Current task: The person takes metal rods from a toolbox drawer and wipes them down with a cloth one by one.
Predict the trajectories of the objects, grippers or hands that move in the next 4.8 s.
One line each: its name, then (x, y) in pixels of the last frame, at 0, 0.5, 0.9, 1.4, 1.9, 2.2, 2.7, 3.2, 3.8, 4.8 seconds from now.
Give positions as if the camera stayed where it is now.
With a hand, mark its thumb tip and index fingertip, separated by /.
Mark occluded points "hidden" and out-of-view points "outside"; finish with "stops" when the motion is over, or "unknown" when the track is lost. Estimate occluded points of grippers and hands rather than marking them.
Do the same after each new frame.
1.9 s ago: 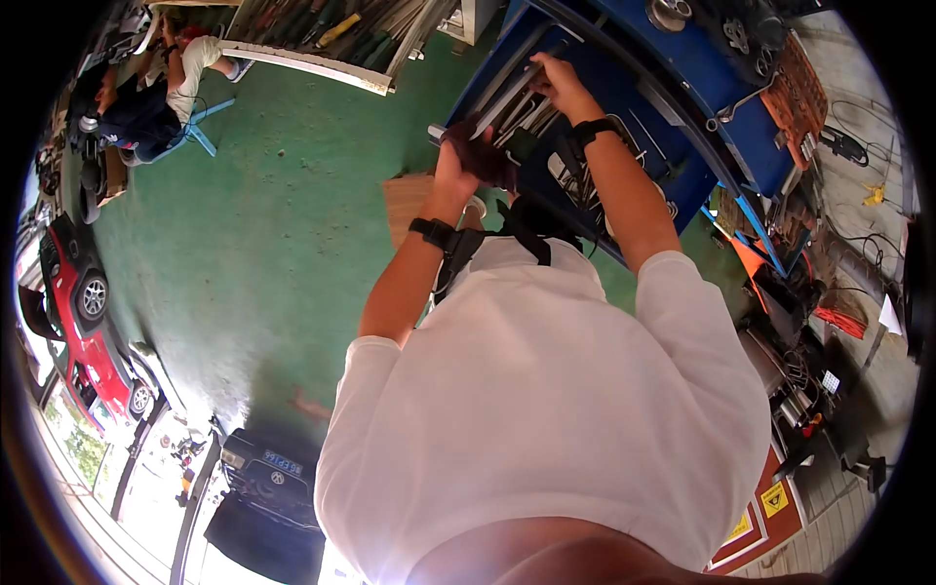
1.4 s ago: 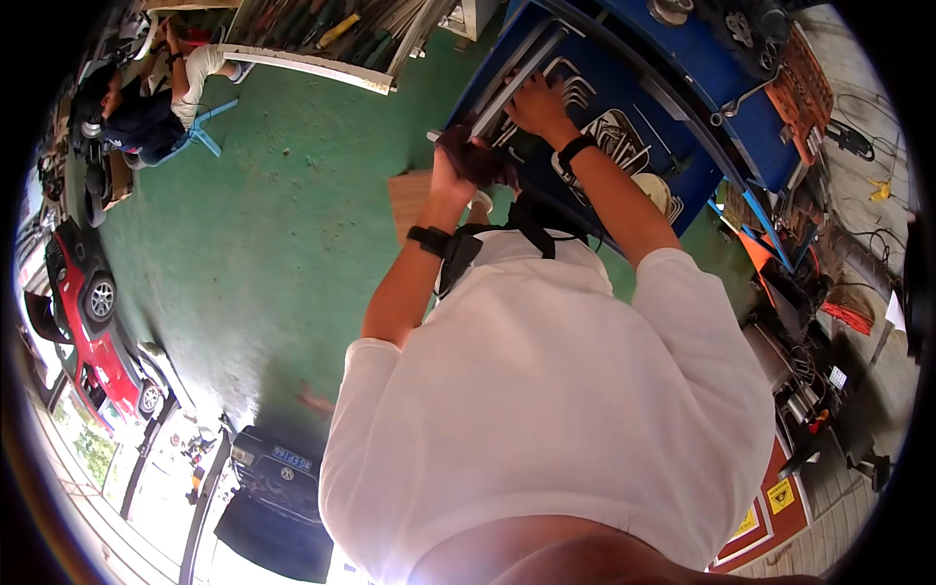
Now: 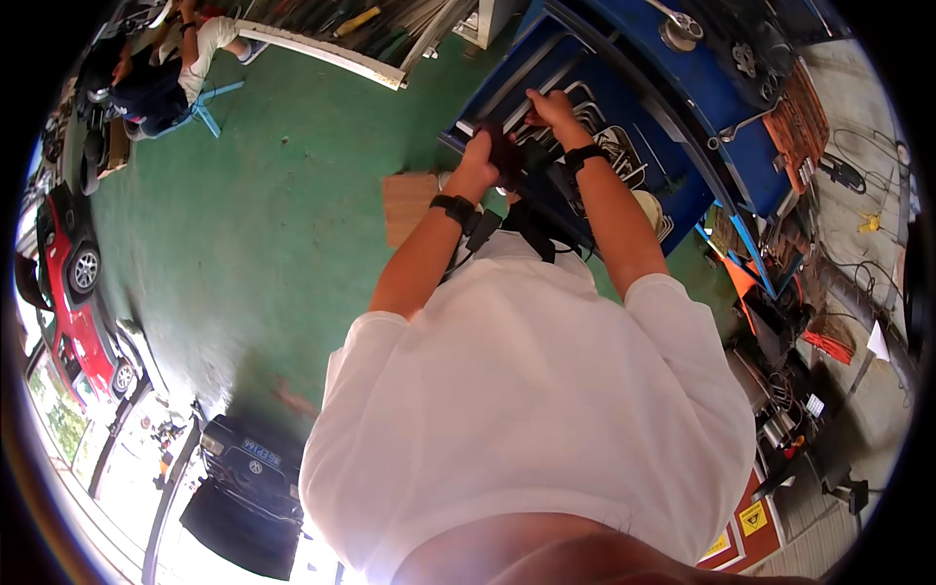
maroon cloth: (505, 152) (501, 161) (491, 144) (424, 128) (429, 143) (440, 183) (428, 182) (405, 199) (345, 255) (410, 279)
large L-shaped metal rod: hidden hidden hidden hidden (536, 122) (546, 117) (557, 127) (487, 195) (399, 263) (349, 232)
left hand: (490, 129)/(498, 126) (492, 131)/(508, 135) (488, 132)/(495, 115) (416, 118)/(422, 92) (397, 124)/(434, 114) (404, 173)/(461, 156) (411, 163)/(443, 144) (432, 213)/(406, 145) (362, 275)/(350, 245) (430, 270)/(403, 248)
right hand: (528, 89)/(530, 110) (527, 90)/(530, 109) (524, 89)/(528, 107) (539, 85)/(546, 110) (579, 108)/(573, 81) (581, 97)/(580, 90) (584, 129)/(592, 127) (527, 197)/(537, 193) (402, 297)/(416, 290) (452, 304)/(453, 290)

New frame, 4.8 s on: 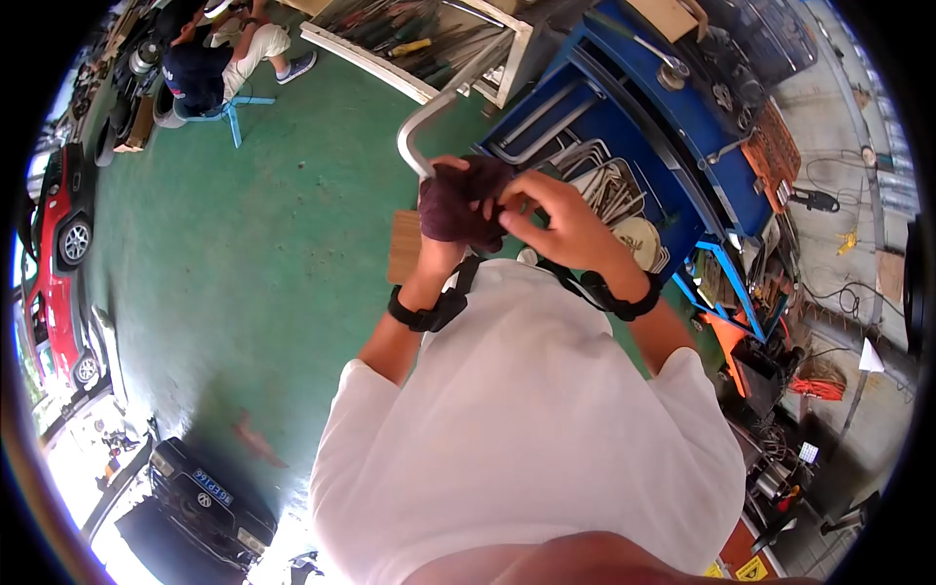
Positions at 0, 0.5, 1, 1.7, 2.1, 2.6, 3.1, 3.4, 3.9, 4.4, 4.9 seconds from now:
maroon cloth: (462, 202) (604, 256) (667, 309) (660, 324) (652, 343) (623, 330) (623, 370) (614, 382) (626, 375) (640, 359) (636, 355)
large L-shaped metal rod: (414, 149) (512, 197) (596, 245) (619, 275) (619, 317) (635, 320) (629, 341) (636, 336) (654, 331) (661, 336) (655, 298)
left hand: (482, 197)/(464, 167) (635, 249)/(620, 224) (643, 305)/(672, 284) (671, 327)/(670, 283) (658, 358)/(670, 306) (601, 314)/(621, 280) (634, 378)/(644, 348) (635, 373)/(643, 339) (644, 374)/(649, 333) (651, 356)/(664, 337) (648, 355)/(650, 313)
right hand: (507, 213)/(510, 199) (624, 273)/(634, 259) (665, 331)/(675, 315) (657, 335)/(656, 326) (655, 348)/(655, 339) (656, 355)/(672, 343) (660, 344)/(669, 333) (661, 343)/(671, 337) (672, 339)/(679, 333) (669, 336)/(679, 331) (679, 328)/(684, 326)

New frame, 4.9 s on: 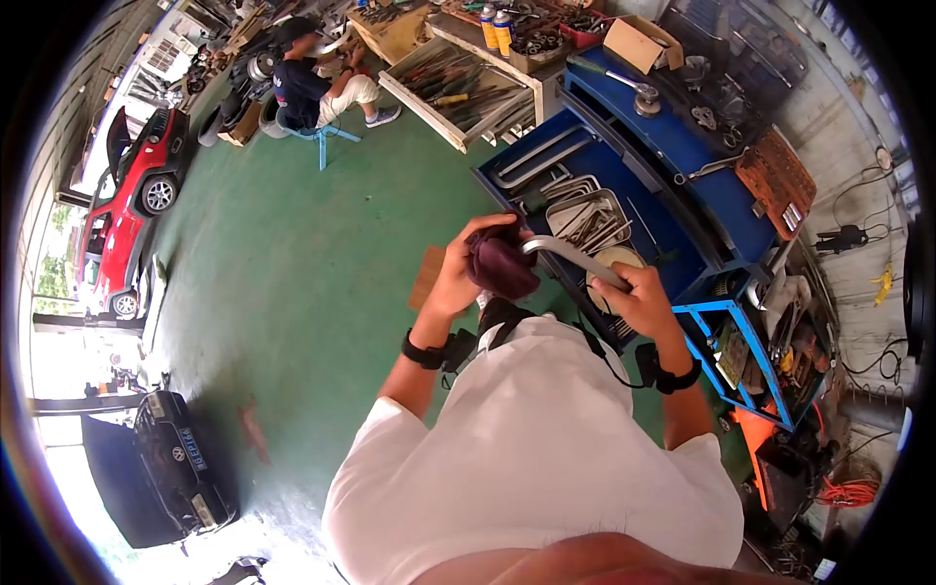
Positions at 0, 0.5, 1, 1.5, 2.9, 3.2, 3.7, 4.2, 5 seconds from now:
maroon cloth: (500, 262) (503, 254) (517, 224) (522, 271) (468, 166) (442, 131) (439, 132) (441, 144) (413, 139)
large L-shaped metal rod: (567, 252) (596, 218) (539, 270) (576, 278) (582, 149) (542, 151) hidden hidden hidden
left hand: (514, 264)/(512, 216) (493, 220)/(500, 204) (512, 236)/(520, 203) (518, 280)/(538, 237) (467, 154)/(470, 145) (409, 118)/(441, 118) (421, 108)/(455, 109) (421, 135)/(430, 128) (386, 152)/(390, 122)
right hand: (595, 285)/(610, 292) (613, 274)/(622, 285) (568, 291)/(584, 297) (597, 289)/(611, 287) (577, 197)/(576, 207) (547, 186)/(553, 200) (474, 182)/(484, 183) (476, 168)/(481, 182) (460, 167)/(474, 168)

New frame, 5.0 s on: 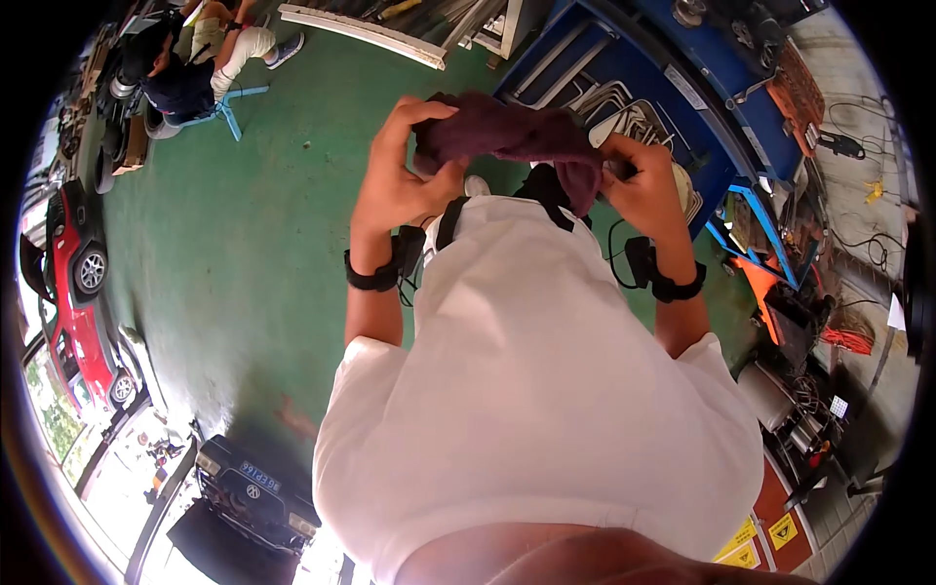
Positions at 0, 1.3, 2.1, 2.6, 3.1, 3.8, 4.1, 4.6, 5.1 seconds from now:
maroon cloth: (507, 137) (465, 186) (470, 124) (502, 201) (469, 149) (452, 137) (405, 156) (475, 162) (422, 141)
large L-shaped metal rod: hidden (516, 183) (535, 145) (570, 199) (561, 124) (623, 125) (686, 123) (459, 129) (474, 159)
left hand: (452, 161)/(453, 111) (440, 177)/(447, 174) (424, 78)/(455, 77) (518, 193)/(529, 176) (444, 128)/(466, 108) (391, 121)/(415, 96) (371, 143)/(402, 129) (446, 166)/(431, 124) (386, 91)/(373, 107)
right hand: (588, 172)/(600, 165) (524, 197)/(546, 199) (549, 156)/(548, 166) (550, 219)/(570, 214) (624, 158)/(604, 137) (653, 140)/(638, 110) (692, 137)/(655, 111) (506, 166)/(502, 166) (471, 179)/(497, 181)

